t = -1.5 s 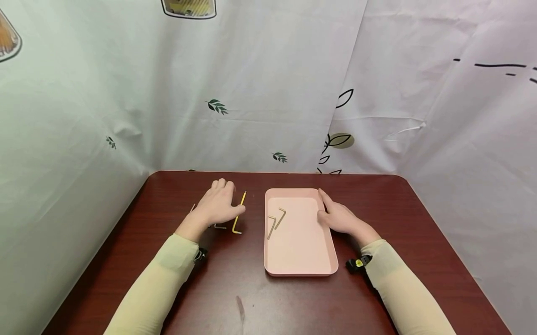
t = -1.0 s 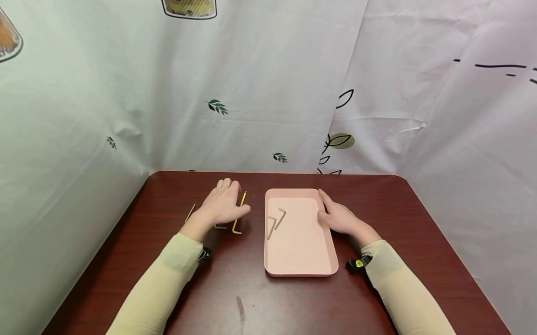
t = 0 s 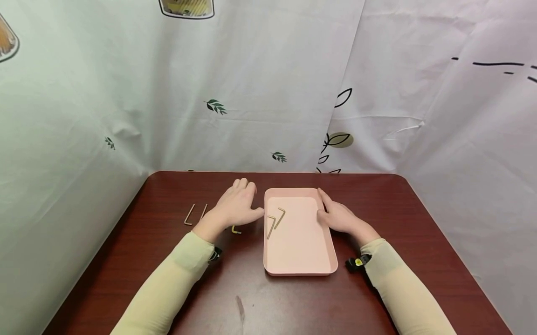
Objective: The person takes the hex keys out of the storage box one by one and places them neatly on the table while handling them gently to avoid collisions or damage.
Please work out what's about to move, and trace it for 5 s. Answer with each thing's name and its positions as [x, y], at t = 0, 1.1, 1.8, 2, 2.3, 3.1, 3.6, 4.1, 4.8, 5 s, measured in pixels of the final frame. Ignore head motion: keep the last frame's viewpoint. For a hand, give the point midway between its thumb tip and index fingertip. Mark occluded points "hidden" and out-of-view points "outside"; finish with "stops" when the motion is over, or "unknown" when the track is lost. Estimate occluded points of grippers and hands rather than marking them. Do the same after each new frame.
small brass hex key: [280, 218] [280, 218] [280, 218] [280, 218] [280, 218] [280, 218] [280, 218] [282, 217] [291, 221] [289, 226]
left hand: [251, 206] [265, 212] [271, 217] [273, 219] [276, 220] [277, 222] [278, 224] [276, 223] [280, 224] [282, 223]

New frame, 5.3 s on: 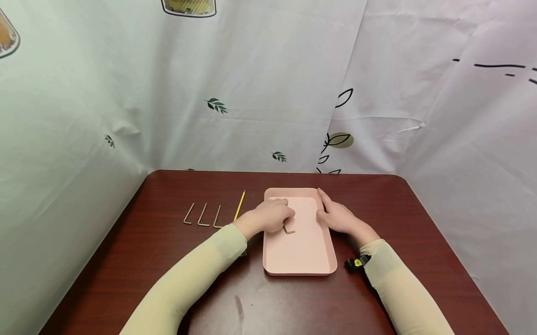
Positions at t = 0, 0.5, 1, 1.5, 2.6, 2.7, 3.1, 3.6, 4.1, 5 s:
small brass hex key: [286, 229] [288, 231] [288, 232] [286, 235] hidden hidden hidden hidden [289, 214] [274, 208]
left hand: [279, 222] [283, 221] [279, 223] [282, 225] [284, 222] [283, 223] [283, 223] [284, 222] [283, 217] [267, 211]

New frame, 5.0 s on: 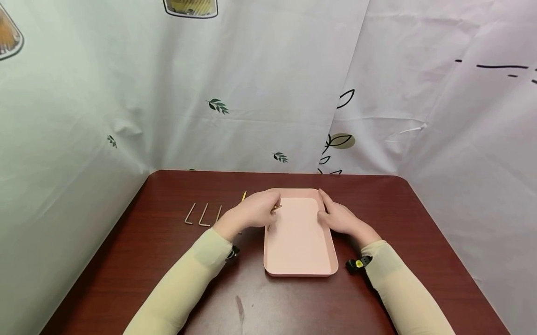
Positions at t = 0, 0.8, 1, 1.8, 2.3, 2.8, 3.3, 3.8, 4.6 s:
small brass hex key: [275, 208] [255, 204] [248, 202] [227, 203] [214, 200] [202, 200] [190, 201] [180, 204] [177, 206]
left hand: [268, 212] [246, 209] [239, 208] [219, 207] [206, 204] [194, 204] [181, 206] [171, 209] [166, 211]

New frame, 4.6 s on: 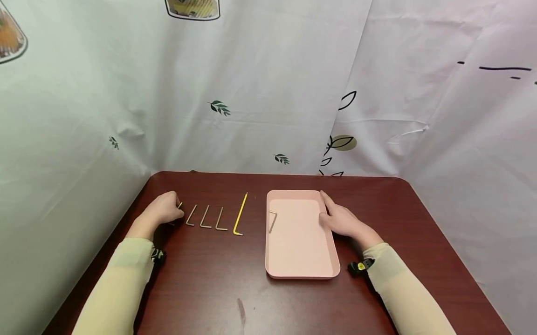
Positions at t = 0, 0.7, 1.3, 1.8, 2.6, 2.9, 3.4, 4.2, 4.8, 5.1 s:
left hand: [167, 213] [170, 212] [170, 213] [174, 208] [189, 197] [196, 196] [206, 194] [220, 196] [229, 199] [236, 201]

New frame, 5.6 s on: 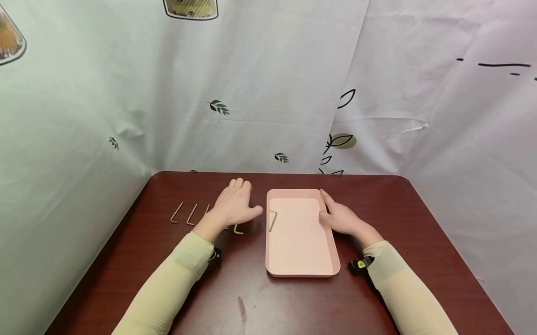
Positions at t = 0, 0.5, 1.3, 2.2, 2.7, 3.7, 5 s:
small brass hex key: [274, 221] [274, 221] [274, 221] hidden hidden hidden [294, 229]
left hand: [248, 204] [258, 209] [269, 216] [272, 223] [273, 225] [278, 227] [284, 227]

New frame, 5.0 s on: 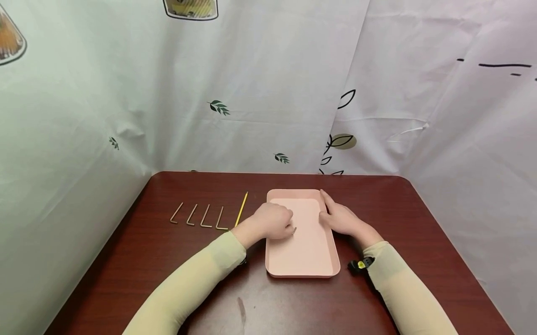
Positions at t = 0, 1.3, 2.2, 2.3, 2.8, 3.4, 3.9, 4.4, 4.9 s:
small brass hex key: [294, 229] [293, 222] [295, 223] [296, 223] [297, 225] [296, 222] [289, 216] [277, 210] [263, 208]
left hand: [284, 227] [282, 230] [287, 227] [287, 228] [287, 229] [289, 226] [281, 220] [270, 215] [258, 211]

